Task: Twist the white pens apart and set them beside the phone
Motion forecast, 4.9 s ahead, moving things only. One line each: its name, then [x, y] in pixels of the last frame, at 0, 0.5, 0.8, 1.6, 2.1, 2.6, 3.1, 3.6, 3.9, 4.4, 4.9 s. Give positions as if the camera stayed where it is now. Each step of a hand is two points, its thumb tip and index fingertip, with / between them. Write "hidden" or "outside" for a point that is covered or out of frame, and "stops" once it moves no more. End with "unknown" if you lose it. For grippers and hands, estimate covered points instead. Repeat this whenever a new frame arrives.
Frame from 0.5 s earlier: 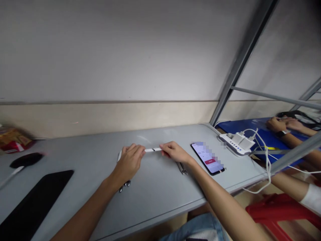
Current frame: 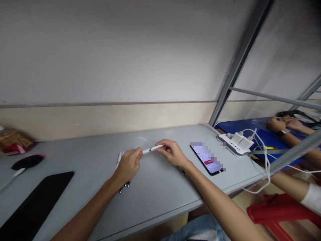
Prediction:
left hand: [137, 156]/[141, 159] [144, 154]/[144, 157] [145, 155]/[145, 156] [145, 155]/[144, 160] [141, 153]/[146, 152] [141, 153]/[145, 152] [145, 155]/[145, 158] [143, 154]/[144, 155] [143, 154]/[145, 155] [144, 155]/[146, 156] [145, 155]/[146, 158]
right hand: [157, 149]/[156, 150] [159, 149]/[159, 152] [159, 150]/[159, 150] [159, 154]/[157, 154] [168, 145]/[162, 144] [164, 146]/[159, 145] [157, 152]/[153, 151] [160, 147]/[161, 154] [161, 147]/[162, 154] [160, 150]/[160, 154] [158, 155]/[157, 150]

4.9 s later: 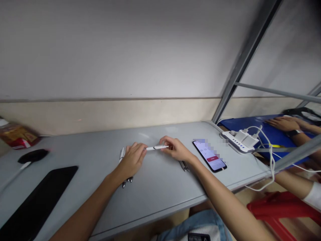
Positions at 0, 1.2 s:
white pen: [154, 148] [178, 140]
left hand: [147, 151]/[148, 154] [139, 148]/[140, 145]
right hand: [160, 151]/[160, 146] [178, 129]/[177, 125]

